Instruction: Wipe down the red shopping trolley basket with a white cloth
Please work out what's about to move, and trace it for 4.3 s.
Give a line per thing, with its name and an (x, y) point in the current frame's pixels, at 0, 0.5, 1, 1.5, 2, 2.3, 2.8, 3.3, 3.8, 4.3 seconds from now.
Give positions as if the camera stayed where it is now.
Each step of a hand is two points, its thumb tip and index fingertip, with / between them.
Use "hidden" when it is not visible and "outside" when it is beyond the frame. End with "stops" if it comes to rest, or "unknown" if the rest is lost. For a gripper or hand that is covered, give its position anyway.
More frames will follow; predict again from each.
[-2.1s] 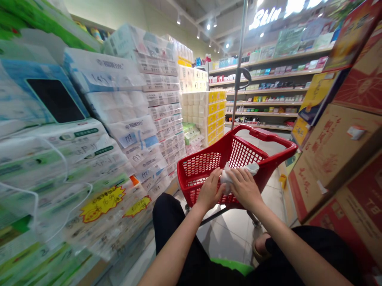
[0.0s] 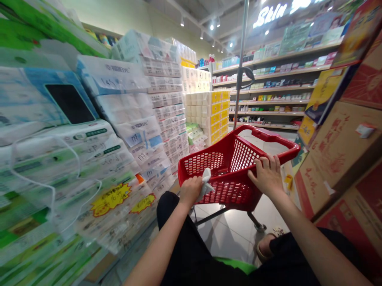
red shopping trolley: (230, 167) (233, 167) (234, 167) (235, 165) (230, 162) (233, 161) (235, 163) stops
white cloth: (205, 184) (212, 185) (199, 190) (199, 185) (206, 183) (216, 185) (218, 190) (208, 184) (237, 194) (221, 185)
left hand: (203, 183)/(200, 184) (211, 185)/(207, 184) (196, 189)/(197, 188) (197, 182)/(197, 184) (204, 182)/(203, 184) (221, 190)/(217, 190) (216, 190)/(217, 186) (206, 184)/(208, 178) (239, 196)/(235, 192) (220, 188)/(219, 184)
right hand: (249, 171)/(252, 161) (225, 187)/(220, 180) (228, 188)/(222, 180) (225, 185)/(221, 176) (223, 181)/(220, 174) (222, 190)/(218, 184) (244, 190)/(233, 183) (234, 198)/(232, 184) (238, 197)/(236, 187) (238, 198)/(236, 177)

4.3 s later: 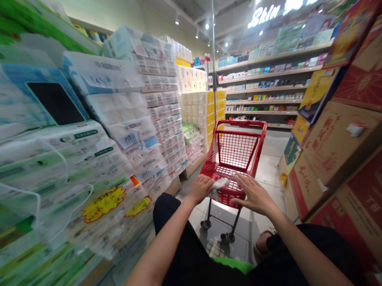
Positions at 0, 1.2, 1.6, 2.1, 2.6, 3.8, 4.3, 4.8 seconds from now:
red shopping trolley: (233, 162) (232, 162) (231, 163) (230, 161) (230, 163) (223, 165) stops
white cloth: (218, 186) (215, 186) (222, 189) (228, 185) (234, 200) (254, 198) (247, 182) (262, 198)
left hand: (217, 189)/(216, 184) (211, 188)/(215, 184) (222, 189)/(221, 187) (225, 181)/(223, 175) (216, 187)/(213, 184) (225, 186)/(225, 172) (238, 187)/(235, 177) (240, 189)/(236, 180)
right hand: (235, 198)/(233, 177) (242, 198)/(242, 195) (240, 197)/(238, 194) (229, 192)/(230, 176) (230, 195)/(230, 191) (253, 185)/(250, 188) (244, 183)/(245, 178) (261, 193)/(259, 186)

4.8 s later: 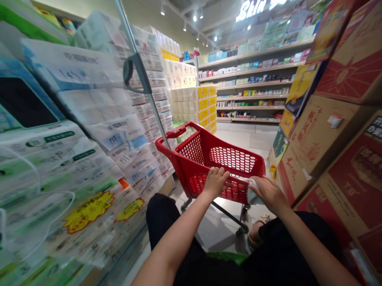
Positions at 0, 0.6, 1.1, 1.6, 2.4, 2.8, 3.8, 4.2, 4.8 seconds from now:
white cloth: (252, 191) (235, 186) (238, 187) (233, 187) (227, 185) (242, 197) (198, 171) (221, 183) (225, 184)
left hand: (232, 184)/(228, 176) (228, 184)/(228, 172) (235, 185)/(230, 169) (225, 181)/(230, 174) (211, 173)/(215, 166) (242, 183)/(238, 181) (197, 164)/(197, 161) (218, 174)/(217, 171) (230, 194)/(229, 188)
right hand: (252, 187)/(249, 180) (233, 181)/(235, 179) (234, 182)/(235, 176) (243, 189)/(244, 177) (248, 185)/(243, 185) (251, 186)/(244, 183) (244, 187)/(246, 192) (229, 192)/(231, 182) (230, 196)/(227, 179)

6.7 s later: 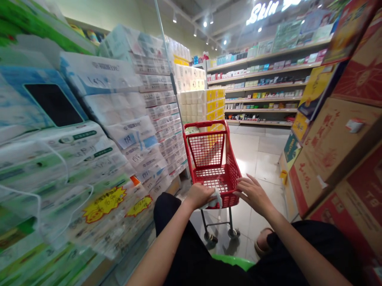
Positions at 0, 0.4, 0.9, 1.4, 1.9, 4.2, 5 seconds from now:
red shopping trolley: (212, 163) (216, 162) (223, 161) (223, 163) (221, 164) (221, 163) (230, 163)
white cloth: (214, 200) (234, 196) (230, 205) (224, 207) (239, 195) (231, 183) (245, 181)
left hand: (216, 198)/(210, 194) (234, 198)/(226, 193) (221, 182)/(225, 178) (222, 185)/(222, 181) (221, 190)/(217, 192) (217, 182)/(216, 187) (208, 177)/(206, 185)
right hand: (236, 192)/(236, 191) (236, 193)/(234, 194) (228, 191)/(228, 182) (221, 200)/(222, 197) (249, 202)/(237, 195) (223, 200)/(218, 196) (243, 182)/(243, 177)

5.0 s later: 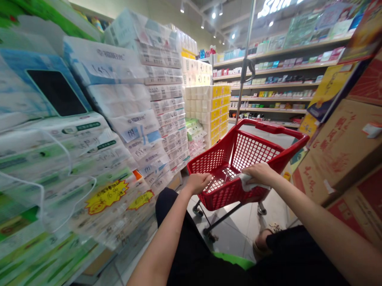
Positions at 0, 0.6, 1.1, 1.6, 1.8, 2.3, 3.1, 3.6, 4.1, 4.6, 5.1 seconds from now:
white cloth: (249, 182) (241, 182) (257, 177) (239, 186) (231, 188) (277, 164) (228, 187) (276, 171) (270, 171) (242, 175) (274, 161)
left hand: (212, 177)/(209, 184) (218, 189)/(215, 182) (219, 189)/(215, 183) (219, 189)/(216, 182) (218, 190)/(216, 182) (220, 188)/(217, 181) (218, 188)/(215, 181) (220, 186)/(216, 180) (233, 183)/(232, 168) (218, 178)/(220, 168) (220, 177)/(223, 167)
right hand: (248, 183)/(248, 178) (228, 184)/(230, 177) (250, 177)/(248, 173) (226, 184)/(230, 179) (217, 185)/(221, 182) (278, 167)/(274, 158) (222, 186)/(218, 176) (272, 166)/(273, 163) (256, 165)/(258, 165) (242, 172)/(235, 164) (282, 162)/(278, 154)

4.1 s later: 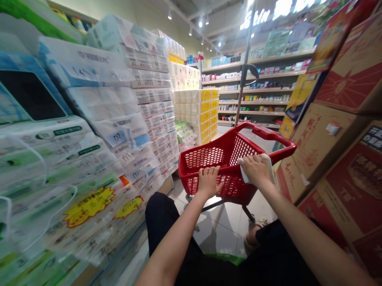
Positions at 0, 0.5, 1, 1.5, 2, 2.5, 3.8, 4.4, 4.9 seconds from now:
white cloth: (254, 168) (229, 173) (256, 159) (232, 171) (232, 175) (221, 174) (223, 174) (238, 171) (238, 172)
left hand: (221, 182)/(220, 167) (207, 178)/(209, 169) (209, 177)/(212, 167) (211, 181)/(214, 166) (211, 182)/(215, 165) (215, 176)/(214, 163) (212, 171)/(208, 160) (221, 175)/(221, 167) (227, 167)/(228, 166)
right hand: (241, 163)/(243, 163) (229, 171)/(223, 163) (263, 159)/(259, 152) (222, 175)/(220, 162) (230, 170)/(226, 161) (223, 179)/(215, 168) (224, 162)/(220, 157) (242, 162)/(237, 152) (242, 161)/(234, 152)

